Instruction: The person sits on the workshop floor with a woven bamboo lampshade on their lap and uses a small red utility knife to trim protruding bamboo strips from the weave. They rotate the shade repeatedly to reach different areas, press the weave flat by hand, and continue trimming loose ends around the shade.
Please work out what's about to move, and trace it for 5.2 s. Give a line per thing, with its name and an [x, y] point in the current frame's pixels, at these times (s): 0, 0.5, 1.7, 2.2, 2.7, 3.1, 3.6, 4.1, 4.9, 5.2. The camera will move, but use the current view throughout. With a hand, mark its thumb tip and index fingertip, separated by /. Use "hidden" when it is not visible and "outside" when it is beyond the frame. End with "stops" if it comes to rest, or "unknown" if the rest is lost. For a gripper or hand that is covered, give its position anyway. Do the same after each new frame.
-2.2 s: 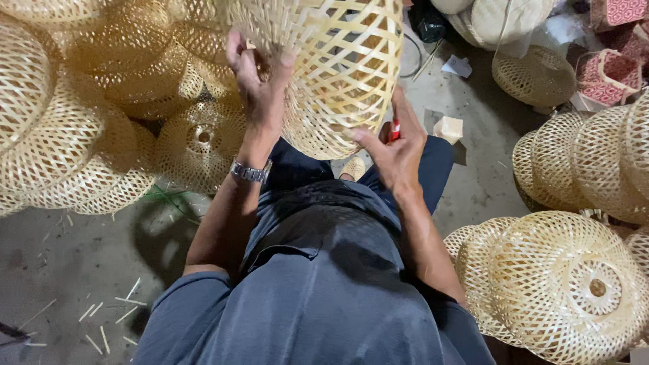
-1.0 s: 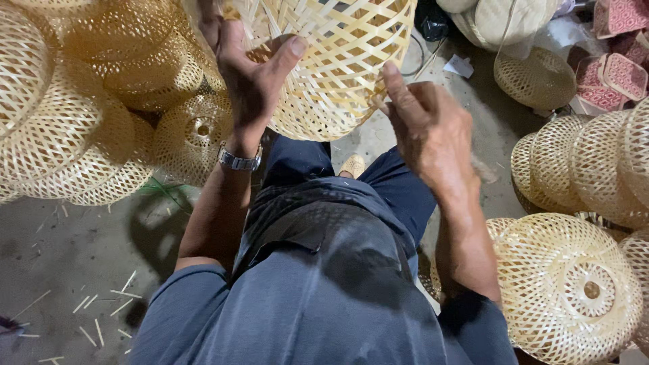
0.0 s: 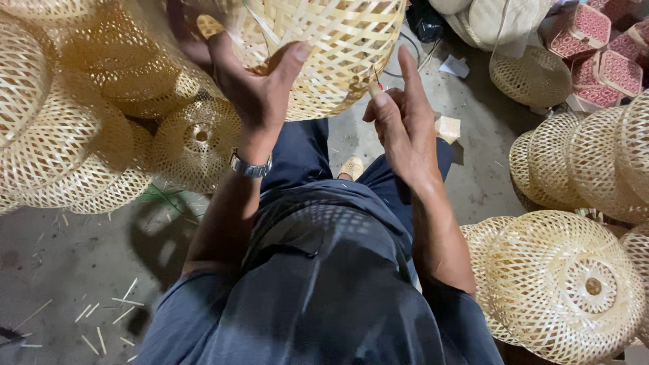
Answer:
woven bamboo lampshade: [279, 28] [251, 19] [303, 44] [295, 34] [285, 29] [276, 23] [299, 39] [289, 35] [260, 17] [242, 12]
red utility knife with long dark handle: [385, 101] [386, 137] [406, 98] [401, 90] [402, 88] [388, 71] [429, 115] [392, 87] [404, 82] [389, 77]
left hand: [304, 45]/[231, 18] [336, 66]/[246, 44] [277, 27]/outside [290, 31]/[252, 7] [306, 27]/outside [298, 30]/[243, 5] [280, 22]/outside [288, 26]/[246, 15] [315, 70]/[220, 73] [333, 69]/[268, 24]
right hand: [377, 93]/[406, 48] [392, 74]/[395, 41] [390, 102]/[426, 45] [384, 99]/[416, 28] [392, 105]/[429, 39] [374, 84]/[396, 30] [426, 68]/[434, 36] [377, 95]/[413, 28] [383, 81]/[410, 27] [377, 67]/[401, 27]

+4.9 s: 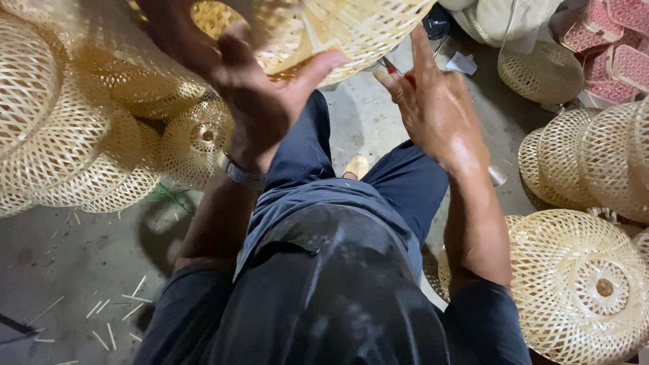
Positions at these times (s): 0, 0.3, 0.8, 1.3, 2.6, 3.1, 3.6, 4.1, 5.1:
woven bamboo lampshade: [264, 16] [245, 12] [270, 26] [298, 46] [311, 36] [298, 20] [294, 25] [282, 25] [272, 35]
red utility knife with long dark handle: [409, 80] [394, 75] [406, 102] [426, 112] [413, 129] [408, 125] [403, 121] [394, 97] [427, 124]
left hand: [319, 69]/[224, 72] [338, 67]/[271, 23] [311, 26]/outside [305, 37]/[265, 31] [300, 31]/[260, 20] [304, 34]/outside [312, 32]/[274, 13] [321, 35]/[276, 17] [327, 53]/[273, 46]
right hand: [387, 79]/[415, 23] [382, 65]/[406, 24] [384, 78]/[394, 46] [394, 86]/[398, 58] [375, 99]/[392, 53] [407, 95]/[421, 63] [393, 96]/[422, 49] [385, 91]/[416, 42] [438, 73]/[453, 45]

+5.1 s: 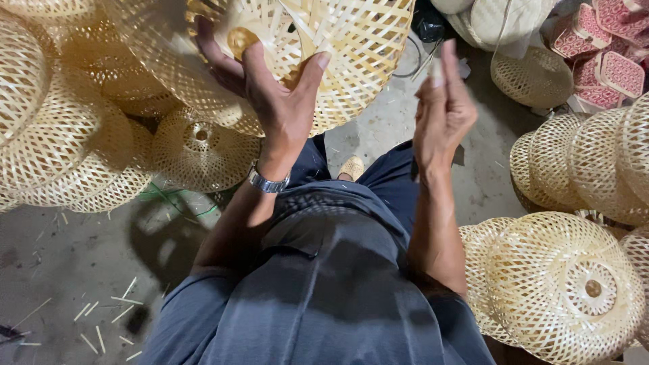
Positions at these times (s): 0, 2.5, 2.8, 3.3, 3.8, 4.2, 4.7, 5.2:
woven bamboo lampshade: [269, 35] [372, 27] [365, 25] [365, 16] [349, 9] [341, 9] [325, 13] [328, 12]
red utility knife with long dark handle: [422, 127] [422, 107] [423, 115] [427, 92] [396, 114] [391, 119] [431, 136] [417, 136]
left hand: [323, 55]/[269, 47] outside outside outside outside [283, 9]/outside outside outside
right hand: [433, 76]/[448, 49] [372, 106]/[435, 47] [391, 107]/[426, 58] [395, 79]/[432, 32] [405, 78]/[434, 38] [408, 67]/[434, 29] [452, 89]/[466, 70] [431, 88]/[437, 65]

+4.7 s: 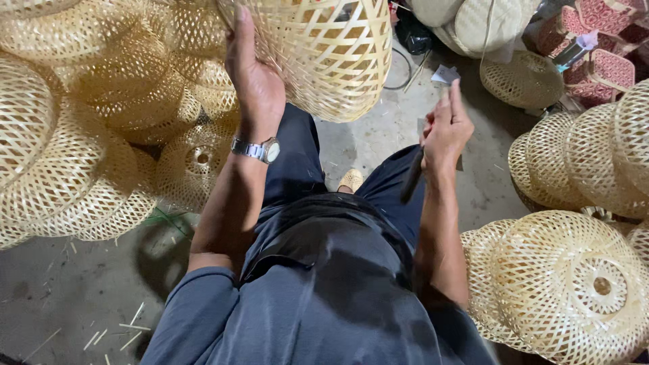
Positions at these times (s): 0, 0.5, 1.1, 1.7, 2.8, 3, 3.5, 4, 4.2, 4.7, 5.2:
woven bamboo lampshade: [312, 35] [315, 34] [297, 29] [286, 22] [267, 15] [274, 18] [279, 19] [288, 25] [295, 30] [290, 26] [293, 22]
red utility knife with long dark handle: [426, 144] [411, 144] [401, 147] [404, 136] [395, 70] [392, 50] [395, 40] [386, 104] [400, 94] [411, 75] [427, 85]
left hand: [240, 25]/outside [242, 15]/outside [280, 8]/outside [306, 24]/[257, 4] [335, 65]/[289, 51] [342, 76]/[300, 63] [348, 92]/[308, 76] [321, 82]/[310, 86] [332, 102]/[313, 85] [339, 108]/[304, 64] [341, 107]/[311, 69]
right hand: [442, 97]/[454, 78] [420, 97]/[424, 76] [407, 97]/[397, 97] [400, 87]/[403, 68] [388, 67]/[421, 23] [385, 48]/outside [385, 40]/outside [348, 81]/[351, 44] [368, 64]/[375, 31] [397, 80]/[440, 12] [388, 71]/[397, 19]

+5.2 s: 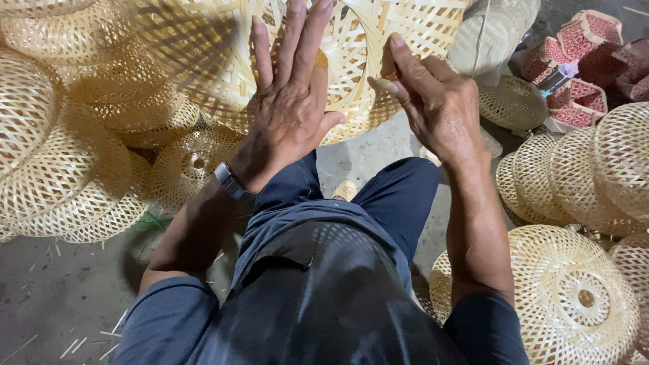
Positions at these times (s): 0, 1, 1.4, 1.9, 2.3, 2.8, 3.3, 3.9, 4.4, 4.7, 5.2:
woven bamboo lampshade: [296, 35] [277, 54] [279, 55] [295, 64] [298, 66] [294, 82] [302, 110] [296, 100] [298, 99] [305, 103] [311, 105]
red utility knife with long dark handle: [421, 99] [402, 177] [380, 152] [379, 130] [385, 125] [439, 147] [411, 171] [389, 146] [389, 143] [406, 152] [431, 152]
left hand: [339, 117]/[311, 80] [338, 121]/[303, 96] [346, 123]/[315, 97] [331, 116]/[331, 111] [337, 124]/[332, 113] [338, 136]/[304, 119] [335, 158]/[294, 129] [325, 177]/[291, 122] [326, 175]/[295, 119] [329, 175]/[293, 116] [312, 169]/[283, 124]
right hand: [384, 85]/[394, 38] [428, 139]/[406, 150] [382, 129]/[398, 95] [378, 102]/[405, 60] [379, 98]/[393, 63] [446, 98]/[455, 91] [411, 127]/[406, 114] [380, 159]/[389, 103] [380, 156]/[378, 101] [379, 146]/[371, 115] [426, 123]/[419, 118]

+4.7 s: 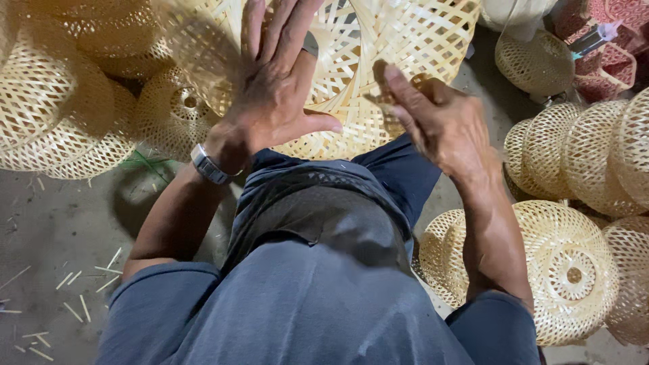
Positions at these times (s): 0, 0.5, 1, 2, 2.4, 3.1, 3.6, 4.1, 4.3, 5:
woven bamboo lampshade: [316, 43] [323, 45] [330, 56] [326, 47] [317, 51] [339, 35] [316, 33] [315, 33] [322, 32] [330, 32]
red utility knife with long dark handle: [426, 114] [449, 114] [455, 113] [422, 151] [422, 144] [422, 137] [409, 139] [445, 105] [452, 87] [431, 107]
left hand: [336, 130]/[302, 58] [317, 122]/[289, 67] [343, 113]/[307, 80] [351, 112]/[318, 50] [339, 107]/[304, 55] [352, 76]/[299, 32] [335, 51]/[286, 37] [324, 60]/[281, 48] [327, 70]/[282, 50] [306, 78]/[277, 58]
right hand: [396, 103]/[393, 65] [451, 81]/[442, 74] [438, 108]/[460, 72] [382, 131]/[377, 89] [394, 109]/[404, 82] [399, 123]/[409, 102] [402, 123]/[401, 111] [423, 80]/[449, 51] [437, 62]/[447, 33] [404, 82]/[427, 58]

